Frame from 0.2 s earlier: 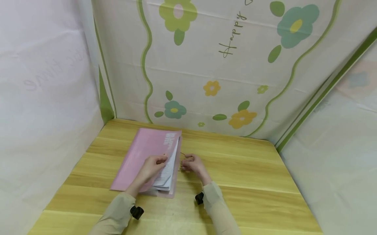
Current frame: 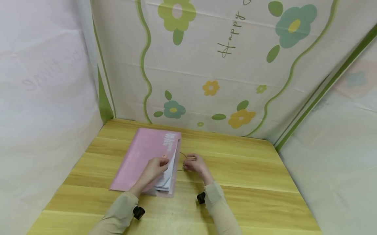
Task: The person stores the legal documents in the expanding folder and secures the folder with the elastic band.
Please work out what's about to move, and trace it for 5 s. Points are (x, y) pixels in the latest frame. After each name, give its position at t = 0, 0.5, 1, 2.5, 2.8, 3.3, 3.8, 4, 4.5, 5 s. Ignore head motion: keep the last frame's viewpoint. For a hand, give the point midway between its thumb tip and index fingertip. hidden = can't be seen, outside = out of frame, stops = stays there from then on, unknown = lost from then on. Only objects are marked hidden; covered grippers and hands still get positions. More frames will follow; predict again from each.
pink expanding folder: (148, 161) (148, 161) (148, 161) (152, 161) (156, 163) (157, 163) (157, 163) (157, 163) (157, 163) hidden
thin brown elastic band: (185, 161) (186, 162) (187, 162) (177, 163) (179, 161) (179, 161) (178, 161) (175, 160) hidden hidden
left hand: (167, 166) (169, 177) (170, 180) (160, 167) (164, 168) (162, 167) (156, 166) stops
right hand: (186, 160) (190, 160) (190, 160) (176, 163) (176, 161) (177, 163) (176, 163) (174, 162) (171, 161) (169, 162)

